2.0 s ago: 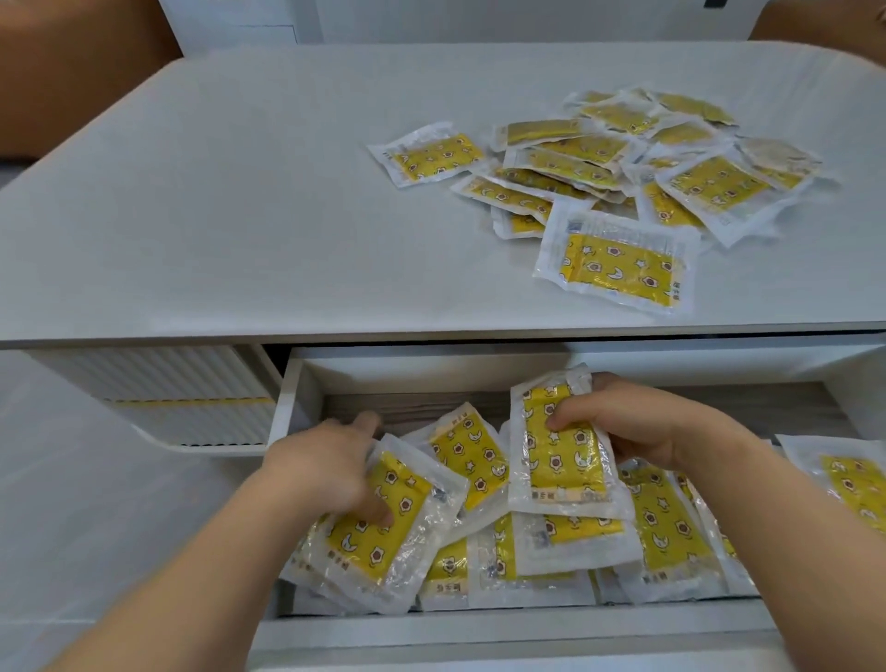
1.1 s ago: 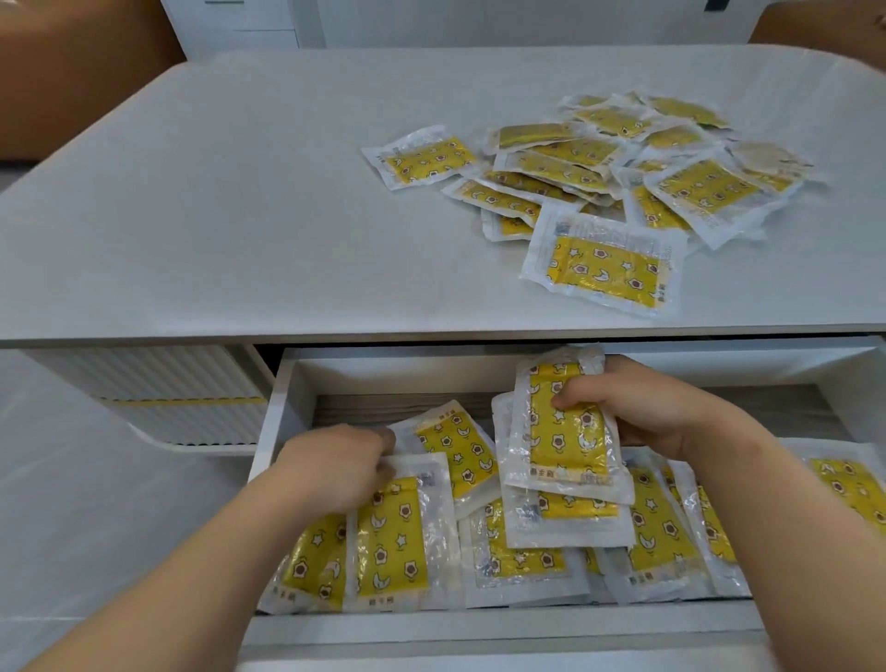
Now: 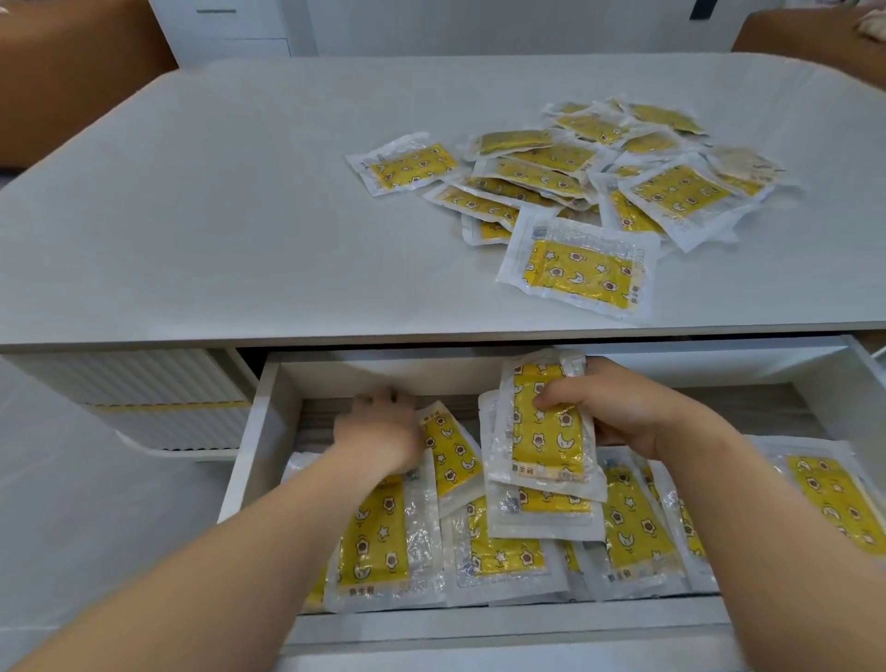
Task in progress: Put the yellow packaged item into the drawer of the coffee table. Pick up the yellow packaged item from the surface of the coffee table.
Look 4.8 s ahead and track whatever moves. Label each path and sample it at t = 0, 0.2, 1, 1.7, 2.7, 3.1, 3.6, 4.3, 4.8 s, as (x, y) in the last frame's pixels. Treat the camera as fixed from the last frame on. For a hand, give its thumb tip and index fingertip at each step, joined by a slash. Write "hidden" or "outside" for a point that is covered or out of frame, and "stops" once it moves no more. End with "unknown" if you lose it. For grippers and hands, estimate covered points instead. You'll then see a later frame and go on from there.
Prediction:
yellow packet with white border: (447, 453) (453, 462) (490, 481) (591, 514) (689, 509) (690, 512) (684, 466) stops
bunch of yellow packets: (545, 436) (549, 433) (611, 445) (696, 477) (791, 514) (813, 527) (768, 473) stops
yellow packet with white border: (536, 176) (536, 176) (536, 176) (536, 176) (536, 176) (536, 176) (536, 176) (541, 182) (548, 194)
bunch of yellow packets: (682, 191) (682, 191) (682, 191) (682, 191) (682, 191) (682, 191) (682, 191) (648, 197) (639, 192)
left hand: (411, 428)/(404, 396) (432, 420)/(423, 410) (495, 466)/(465, 410) (588, 449)/(601, 431) (691, 504)/(638, 427) (688, 500)/(652, 424) (582, 253)/(566, 223) (523, 213)/(504, 181) (553, 203)/(545, 160)
right hand: (526, 402)/(522, 399) (529, 399)/(526, 394) (596, 416)/(585, 409) (667, 426)/(661, 441) (738, 459)/(696, 413) (715, 475)/(701, 420) (653, 242)/(665, 205) (600, 220)/(615, 178) (613, 214)/(621, 171)

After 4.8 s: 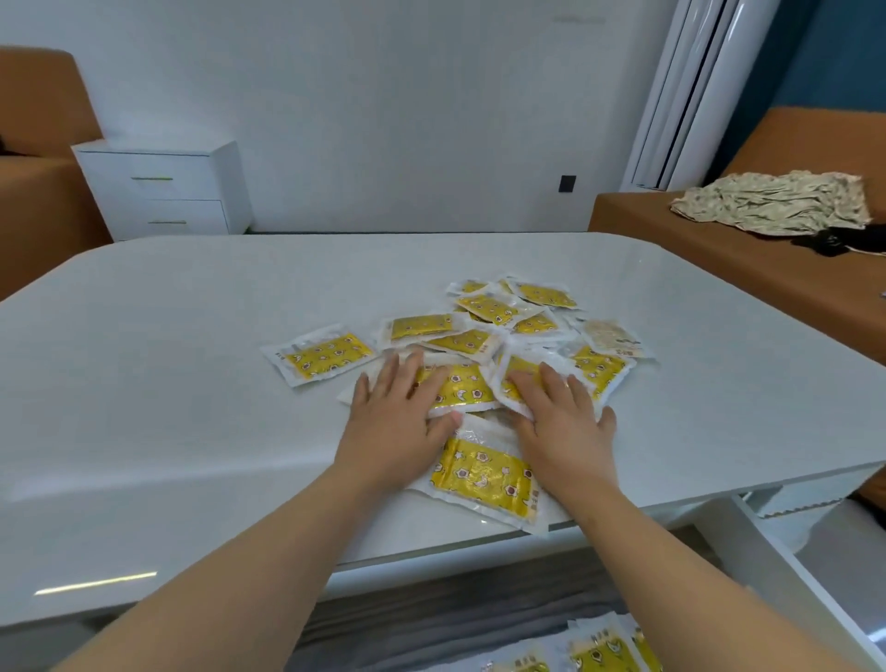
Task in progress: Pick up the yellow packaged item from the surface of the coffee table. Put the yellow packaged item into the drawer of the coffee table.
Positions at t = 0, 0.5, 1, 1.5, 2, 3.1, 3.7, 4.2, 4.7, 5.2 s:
yellow packet with white border: (483, 475) (483, 475) (483, 475) (483, 475) (483, 475) (483, 475) (495, 521) (500, 529) outside outside
yellow packet with white border: (454, 385) (426, 386) (407, 381) (419, 396) (440, 438) (489, 461) (497, 469) (496, 462) (466, 597) outside
bunch of yellow packets: (530, 378) (538, 378) (517, 407) (548, 383) (526, 422) (532, 410) (587, 407) (604, 421) (613, 581) (579, 630)
left hand: (458, 399)/(448, 354) (440, 405)/(400, 349) (402, 391)/(388, 369) (418, 398)/(394, 365) (453, 458)/(438, 409) (512, 479)/(498, 415) (515, 493)/(500, 428) (508, 482)/(487, 416) (491, 615)/(493, 598) (434, 649)/(409, 592)
right hand: (510, 403)/(512, 362) (534, 400)/(525, 354) (521, 386)/(505, 403) (522, 394)/(563, 339) (500, 433)/(537, 387) (525, 405)/(572, 375) (588, 392)/(608, 359) (599, 401)/(599, 392) (651, 600)/(580, 530) (574, 621)/(545, 591)

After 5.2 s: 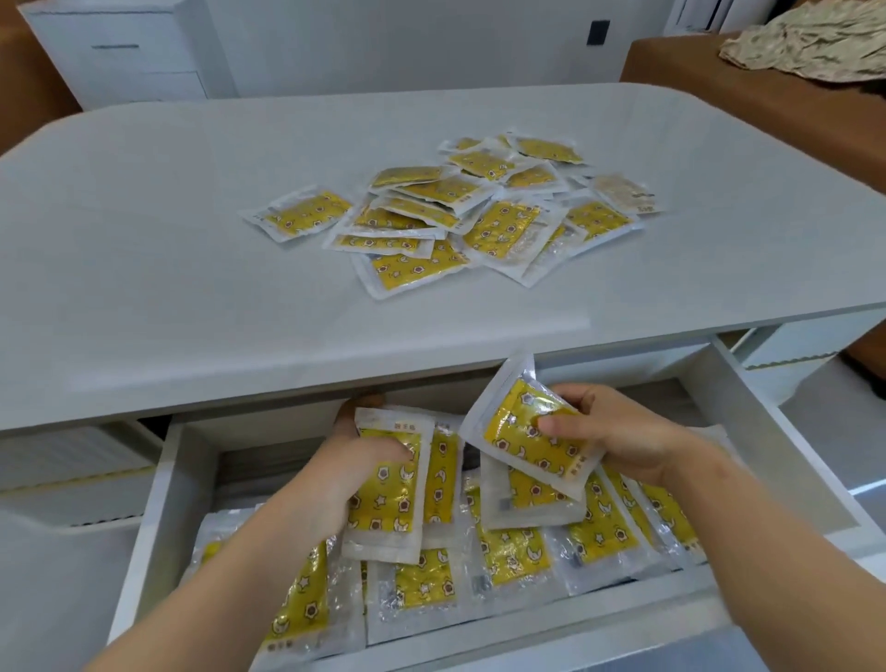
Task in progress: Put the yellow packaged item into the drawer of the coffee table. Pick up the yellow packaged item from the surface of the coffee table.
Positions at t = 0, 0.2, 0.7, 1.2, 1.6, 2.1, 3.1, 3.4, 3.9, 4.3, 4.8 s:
yellow packet with white border: (438, 475) (413, 495) (375, 540) (366, 567) (366, 567) (366, 567) (366, 567) (366, 567) (366, 567) (366, 567) hidden
yellow packet with white border: (386, 482) (359, 502) (327, 539) (334, 565) (309, 576) (320, 550) (316, 570) (316, 570) (316, 570) (316, 570) hidden
bunch of yellow packets: (537, 436) (517, 464) (454, 480) (464, 470) (463, 473) (492, 508) (505, 545) (511, 531) (483, 495) stops
yellow packet with white border: (305, 213) (305, 213) (305, 213) (305, 213) (305, 213) (305, 213) (305, 213) (305, 213) (305, 213) (305, 213) (324, 214)
left hand: (415, 460)/(396, 423) (391, 471)/(364, 404) (374, 503)/(368, 473) (382, 542)/(388, 498) (335, 483)/(348, 479) (324, 469)/(336, 472) (455, 531)/(458, 452) (451, 540)/(449, 465) (374, 326)/(414, 320) (356, 236)/(354, 219) (360, 244)/(342, 236)
right hand: (535, 432)/(514, 413) (508, 448)/(493, 437) (439, 470)/(436, 462) (464, 468)/(469, 454) (469, 467)/(454, 376) (501, 444)/(494, 453) (470, 511)/(444, 471) (506, 479)/(476, 447) (491, 325)/(481, 321) (489, 236)/(513, 204) (483, 248)/(505, 217)

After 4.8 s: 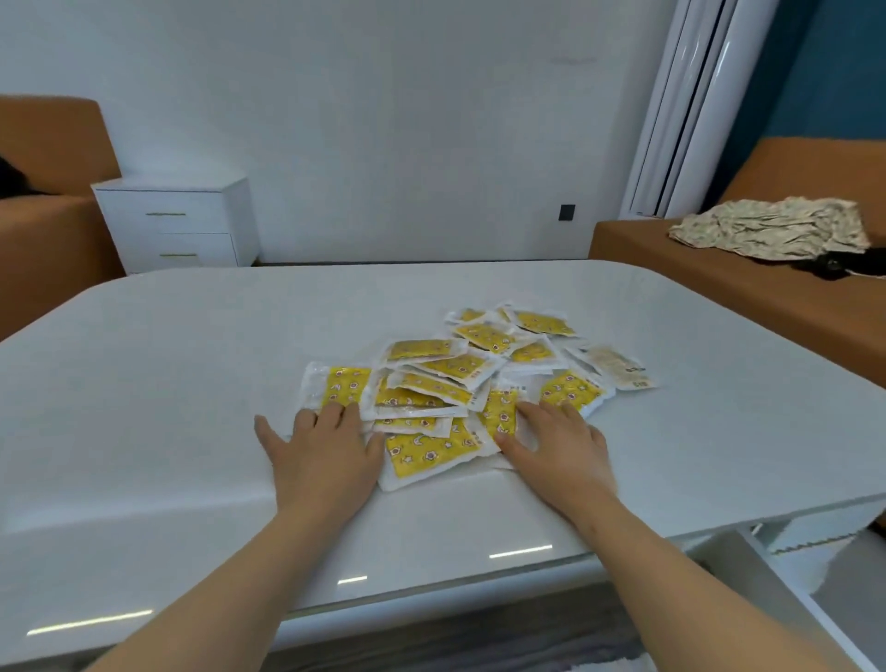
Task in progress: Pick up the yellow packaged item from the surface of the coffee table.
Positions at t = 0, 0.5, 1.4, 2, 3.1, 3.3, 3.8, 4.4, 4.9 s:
yellow packet with white border: (343, 388) (337, 430) (423, 500) (466, 518) (405, 465) (403, 465) (395, 486) (375, 503) (460, 662)
bunch of yellow packets: (505, 412) (509, 432) (549, 466) (511, 462) (486, 443) (482, 449) (511, 452) (531, 469) outside
left hand: (378, 422)/(359, 409) (391, 439)/(360, 398) (457, 506)/(428, 431) (509, 500)/(484, 420) (425, 435)/(395, 414) (414, 430)/(390, 406) (430, 486)/(404, 421) (407, 482)/(397, 414) (490, 639)/(471, 567)
right hand: (496, 427)/(515, 393) (493, 440)/(548, 392) (609, 445)/(592, 450) (509, 438)/(555, 411) (509, 423)/(547, 430) (476, 432)/(524, 425) (499, 445)/(510, 434) (529, 452)/(523, 423) (619, 602)/(590, 612)

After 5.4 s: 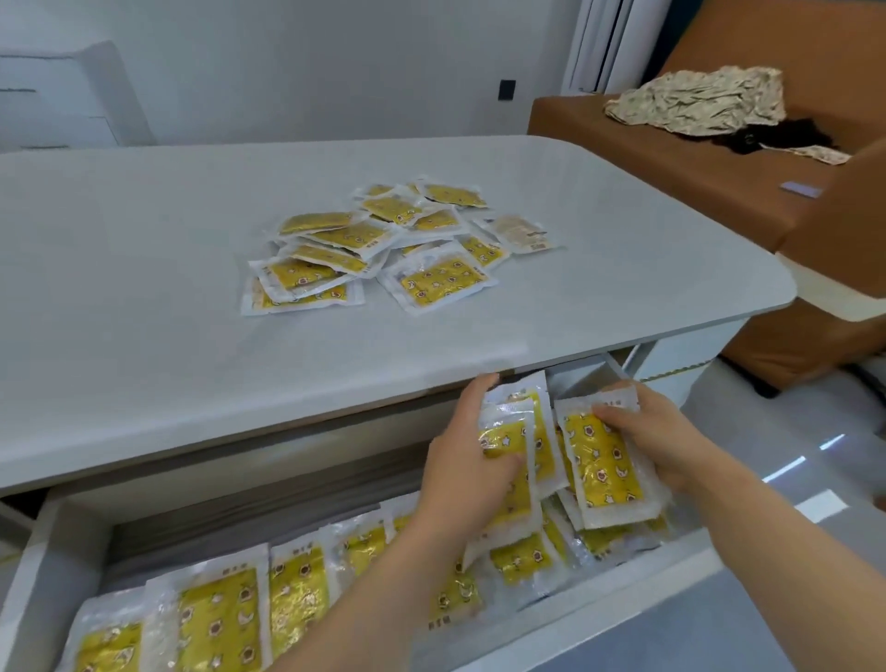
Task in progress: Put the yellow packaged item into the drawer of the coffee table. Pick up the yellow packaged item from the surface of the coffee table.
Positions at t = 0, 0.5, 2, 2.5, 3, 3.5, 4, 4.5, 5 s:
yellow packet with white border: (504, 468) (536, 530) (571, 523) (572, 514) stops
bunch of yellow packets: (604, 460) (618, 494) (624, 498) (637, 504) (624, 497) stops
bunch of yellow packets: (300, 277) (300, 277) (300, 277) (300, 277) (300, 277) (300, 277) (323, 277) (323, 283) (306, 288)
bunch of yellow packets: (352, 236) (352, 236) (352, 236) (352, 236) (352, 236) (352, 236) (359, 237) (354, 245) (360, 279)
yellow packet with white border: (328, 258) (328, 258) (328, 258) (328, 258) (328, 258) (328, 258) (328, 258) (331, 259) (320, 297)
left hand: (516, 452)/(509, 370) (541, 493)/(512, 450) (567, 510)/(556, 450) (506, 476)/(492, 437) (506, 477)/(494, 435) (381, 325)/(381, 294) (341, 263)/(315, 234) (329, 260)/(321, 246) (300, 265)/(301, 259)
right hand: (588, 405)/(589, 399) (607, 431)/(605, 451) (611, 443)/(592, 419) (584, 462)/(552, 423) (551, 456)/(551, 429) (468, 302)/(468, 282) (343, 268)/(352, 215) (337, 265)/(361, 252) (334, 279)/(372, 251)

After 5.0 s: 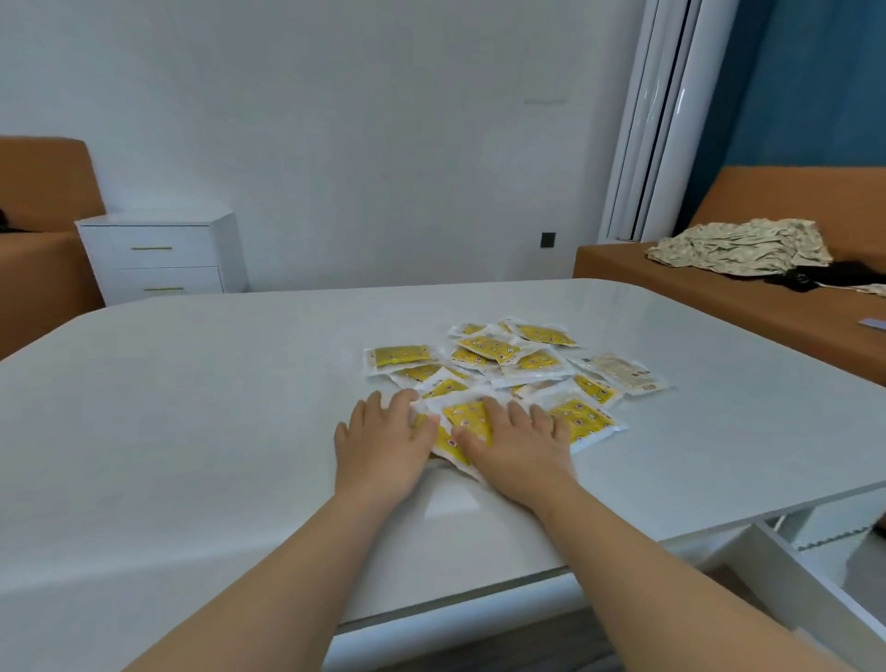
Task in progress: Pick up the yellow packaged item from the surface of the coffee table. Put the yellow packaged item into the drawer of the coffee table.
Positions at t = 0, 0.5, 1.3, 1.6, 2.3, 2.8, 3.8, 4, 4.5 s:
bunch of yellow packets: (429, 430) (425, 435) (404, 458) (357, 436) (328, 518) outside outside outside outside
bunch of yellow packets: (473, 418) (485, 446) (517, 444) (556, 431) (494, 544) outside outside outside outside
yellow packet with white border: (448, 441) (445, 453) (461, 467) (468, 517) outside outside hidden hidden hidden
left hand: (427, 407)/(421, 399) (442, 426)/(399, 387) (439, 498)/(411, 483) (380, 454)/(382, 451) (339, 526)/(332, 515) outside outside outside outside
right hand: (456, 421)/(485, 391) (476, 402)/(490, 404) (499, 403)/(519, 407) (547, 387)/(548, 400) (481, 486)/(481, 490) (425, 636)/(455, 644) outside outside outside

